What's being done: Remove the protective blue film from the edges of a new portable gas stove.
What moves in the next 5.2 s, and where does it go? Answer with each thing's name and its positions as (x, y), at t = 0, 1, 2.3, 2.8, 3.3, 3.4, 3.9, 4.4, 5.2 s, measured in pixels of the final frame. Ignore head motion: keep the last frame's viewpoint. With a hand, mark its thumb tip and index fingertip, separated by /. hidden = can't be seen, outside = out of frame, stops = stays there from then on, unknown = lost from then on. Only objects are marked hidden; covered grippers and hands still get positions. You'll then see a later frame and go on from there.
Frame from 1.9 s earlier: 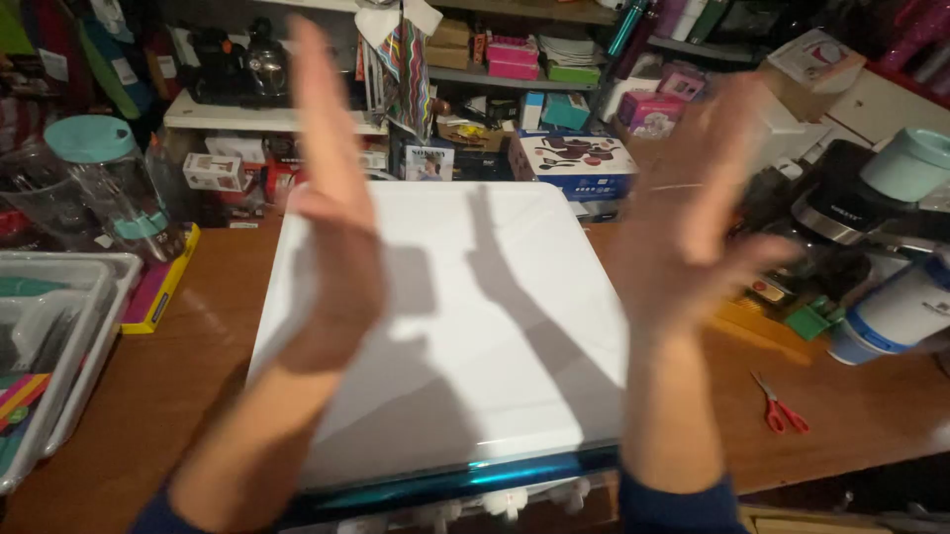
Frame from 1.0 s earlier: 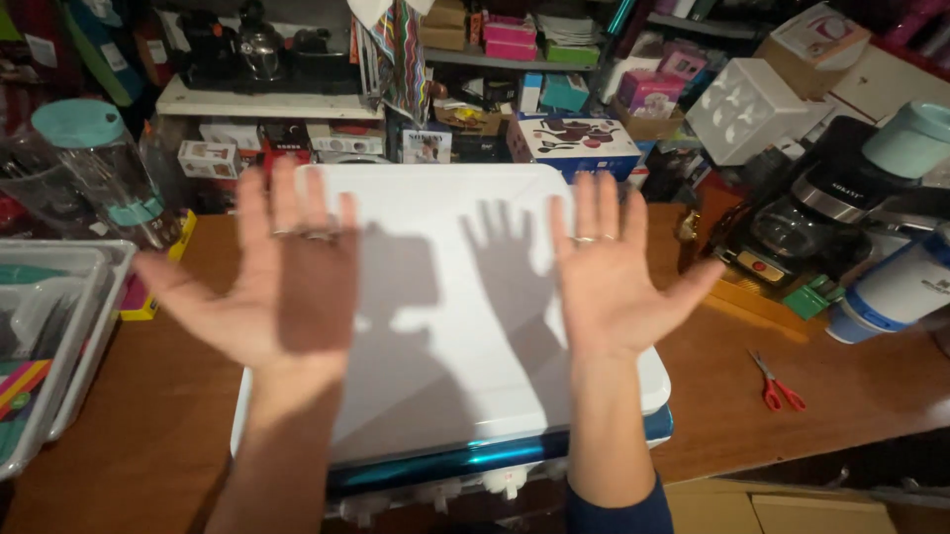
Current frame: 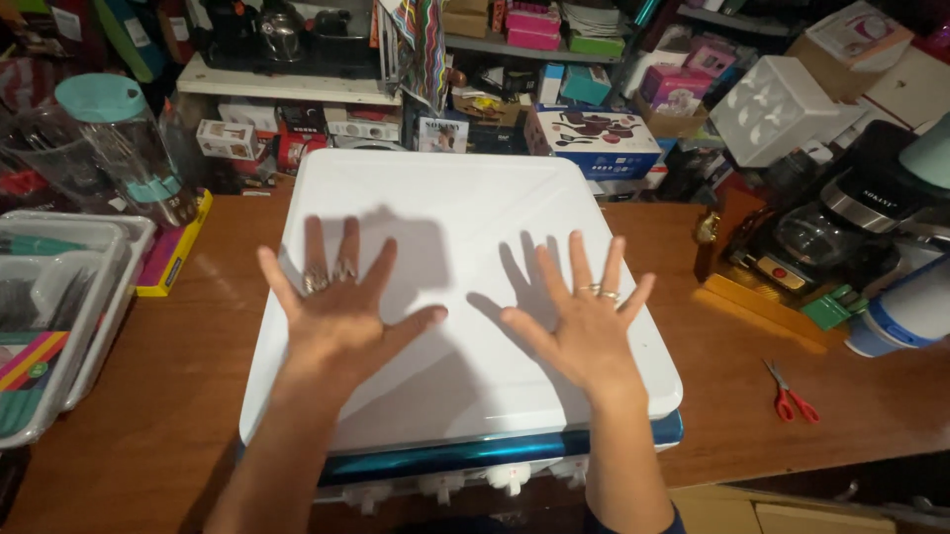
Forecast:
small pink and grey cloth: hidden hidden hidden hidden (457, 456) (488, 439) (640, 378) (648, 386) (624, 365)
left hand: (439, 315)/(390, 251) (412, 388)/(385, 321) unknown
right hand: (509, 312)/(541, 240) (489, 363)/(499, 305) (491, 353)/(504, 303) (482, 352)/(509, 284) (533, 410)/(379, 380) (577, 404)/(429, 360) (654, 375)/(636, 372) (650, 406)/(641, 380) (636, 375)/(616, 369)

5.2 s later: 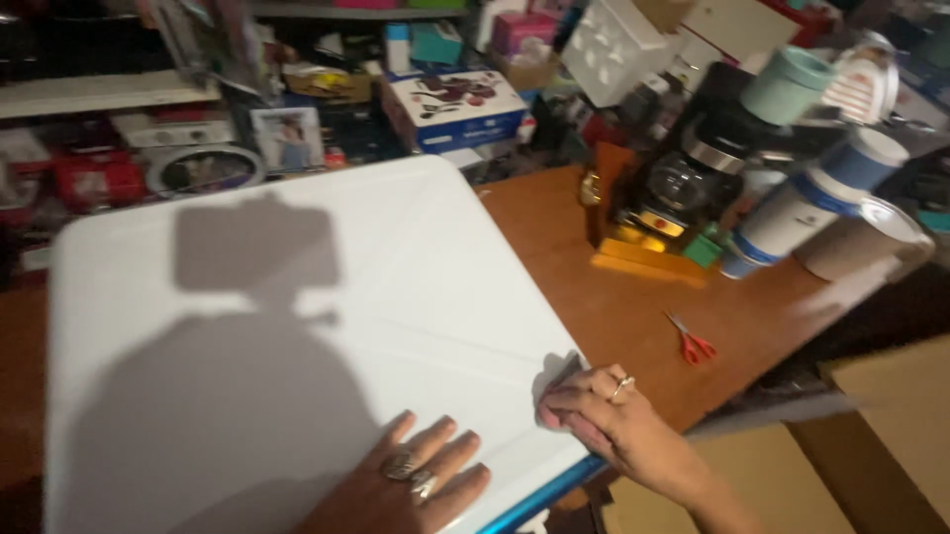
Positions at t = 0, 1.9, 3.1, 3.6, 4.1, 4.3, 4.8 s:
small pink and grey cloth: (555, 406) hidden (367, 321) (359, 315) (392, 254) stops
left hand: (470, 526)/(478, 475) (441, 442)/(451, 423) (229, 298)/(198, 266) (231, 300)/(198, 265) (333, 313)/(325, 306) (355, 303)/(352, 306) (339, 303)/(342, 315)
right hand: (570, 417)/(548, 410) (331, 177)/(347, 182) (372, 332)/(366, 320) (360, 323)/(355, 311) (395, 268)/(399, 257) stops

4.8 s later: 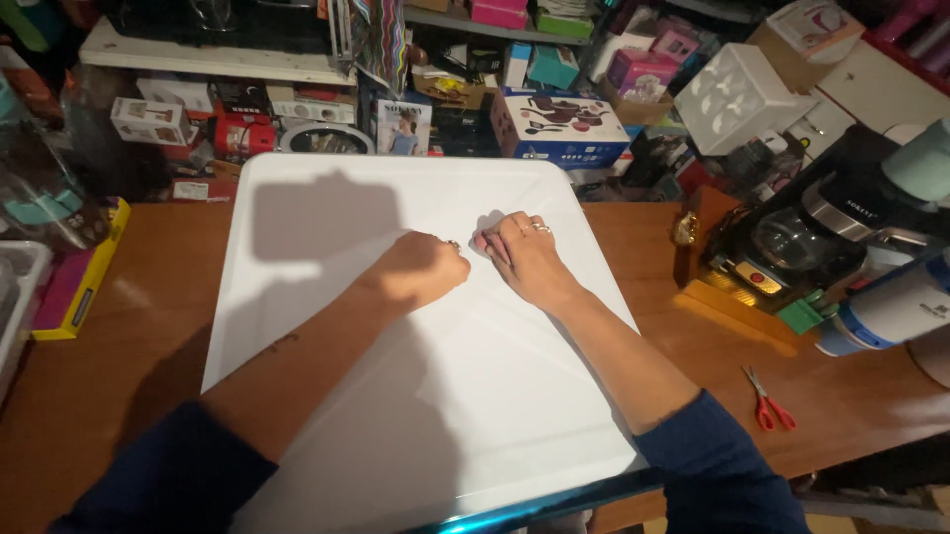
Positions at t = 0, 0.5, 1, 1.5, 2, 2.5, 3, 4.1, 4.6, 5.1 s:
small pink and grey cloth: (487, 240) (488, 243) (486, 243) (486, 244) (486, 242) (472, 269) (466, 279) (468, 264) (465, 275) (473, 267)
left hand: (435, 271)/(435, 282) (439, 268)/(439, 285) (436, 272)/(438, 287) (436, 272)/(438, 288) (436, 273)/(437, 288) (450, 298)/(440, 268) (445, 314)/(436, 264) stops
right hand: (488, 252)/(493, 241) (490, 254)/(494, 243) (490, 254)/(493, 242) (490, 254)/(497, 245) (489, 253)/(494, 241) (468, 279)/(471, 272) (458, 285)/(467, 285) (463, 271)/(464, 263) (467, 282)/(465, 269) (465, 278)/(469, 274)

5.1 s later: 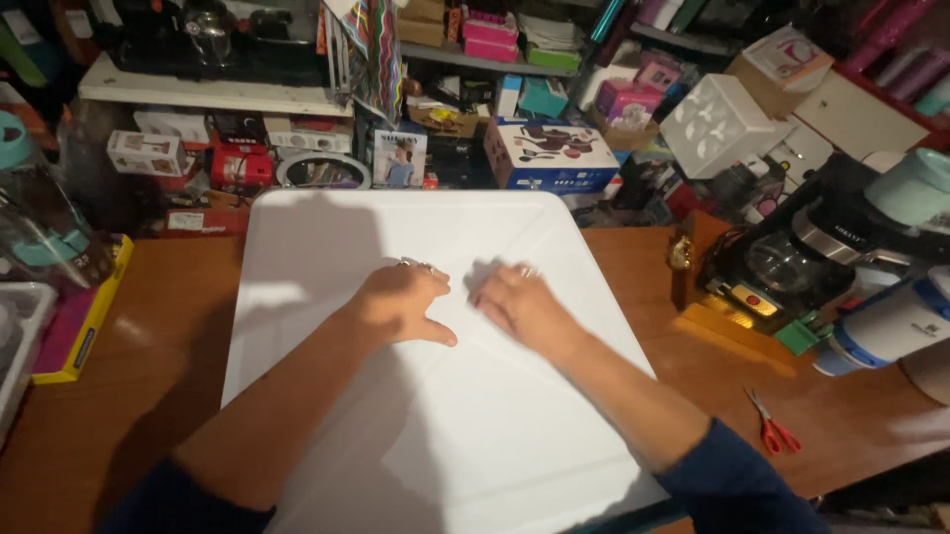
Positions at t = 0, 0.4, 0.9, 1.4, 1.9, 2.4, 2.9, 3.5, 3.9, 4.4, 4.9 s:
small pink and grey cloth: (481, 300) (483, 317) (574, 241) (586, 296) (555, 242) (603, 306) (555, 212) (592, 300) (594, 333) stops
left hand: (454, 344)/(445, 295) (448, 349)/(437, 304) (438, 354)/(436, 289) (432, 374)/(426, 316) (434, 368)/(432, 295) (438, 368)/(433, 297) (443, 367)/(437, 296) (442, 367)/(436, 294) (523, 253)/(509, 256) (547, 248)/(541, 246) (547, 247)/(540, 250)
right hand: (474, 310)/(476, 306) (478, 322)/(479, 318) (567, 246)/(572, 241) (581, 303)/(577, 297) (549, 247)/(547, 247) (596, 316)/(592, 309) (550, 216)/(548, 213) (584, 310)/(583, 308) (595, 336)/(588, 329) stops

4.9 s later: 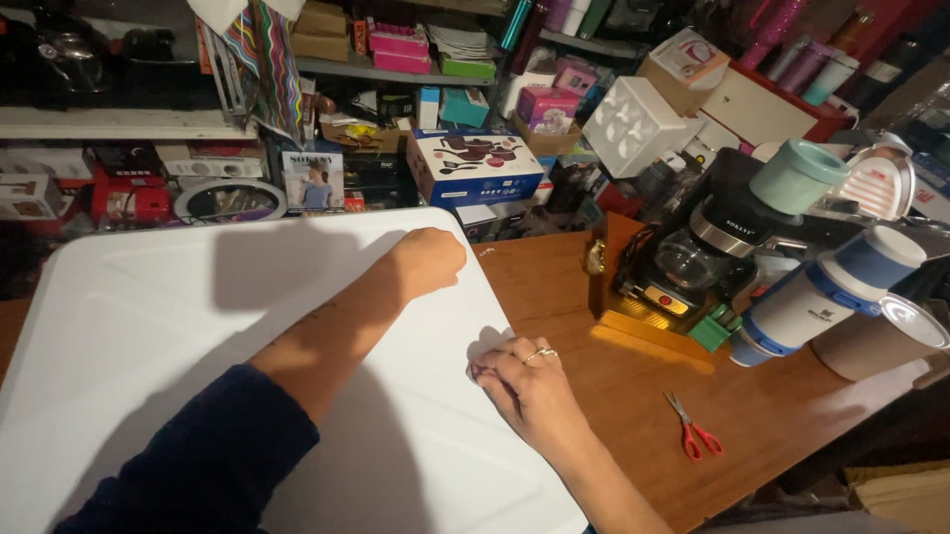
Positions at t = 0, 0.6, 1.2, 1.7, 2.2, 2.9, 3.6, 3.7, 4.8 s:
small pink and grey cloth: (479, 371) (480, 369) (465, 502) hidden hidden (324, 358) (347, 356) (357, 331) (355, 304)
left hand: (446, 270)/(439, 274) (437, 264)/(440, 276) (337, 394)/(330, 392) (293, 430)/(285, 428) (291, 438)/(275, 451) (294, 436)/(259, 459) stops
right hand: (480, 375)/(475, 364) (481, 372)/(474, 367) (471, 523)/(443, 513) unknown

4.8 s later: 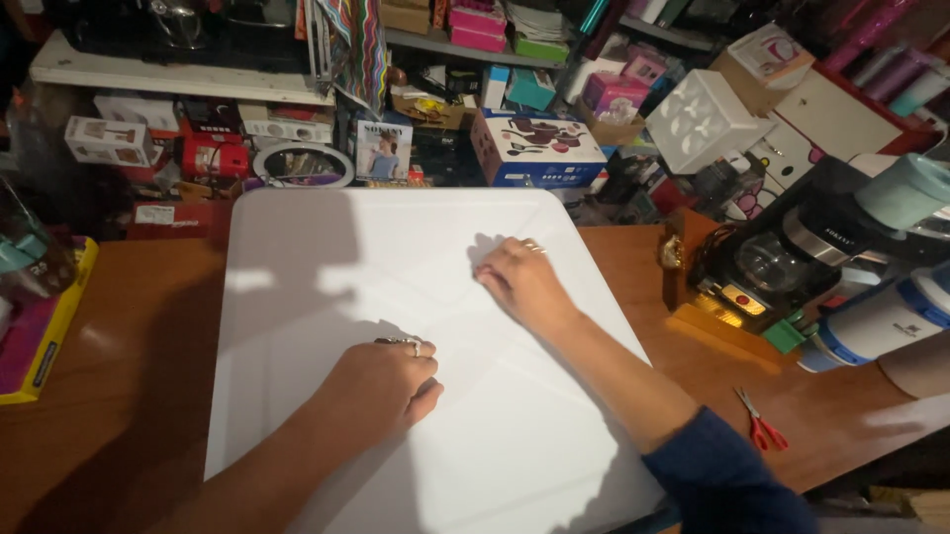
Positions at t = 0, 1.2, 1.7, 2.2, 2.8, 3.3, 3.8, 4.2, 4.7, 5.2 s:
small pink and grey cloth: (482, 273) (457, 273) (453, 290) (455, 270) (454, 291) (474, 268) (477, 289) (505, 287) (567, 246) (594, 304)
right hand: (475, 280)/(476, 274) (450, 267)/(461, 273) (450, 290)/(453, 290) (452, 272)/(455, 274) (445, 301)/(446, 298) (465, 278)/(468, 272) (472, 300)/(472, 296) (501, 293)/(500, 289) (561, 253)/(562, 246) (589, 312)/(586, 307)

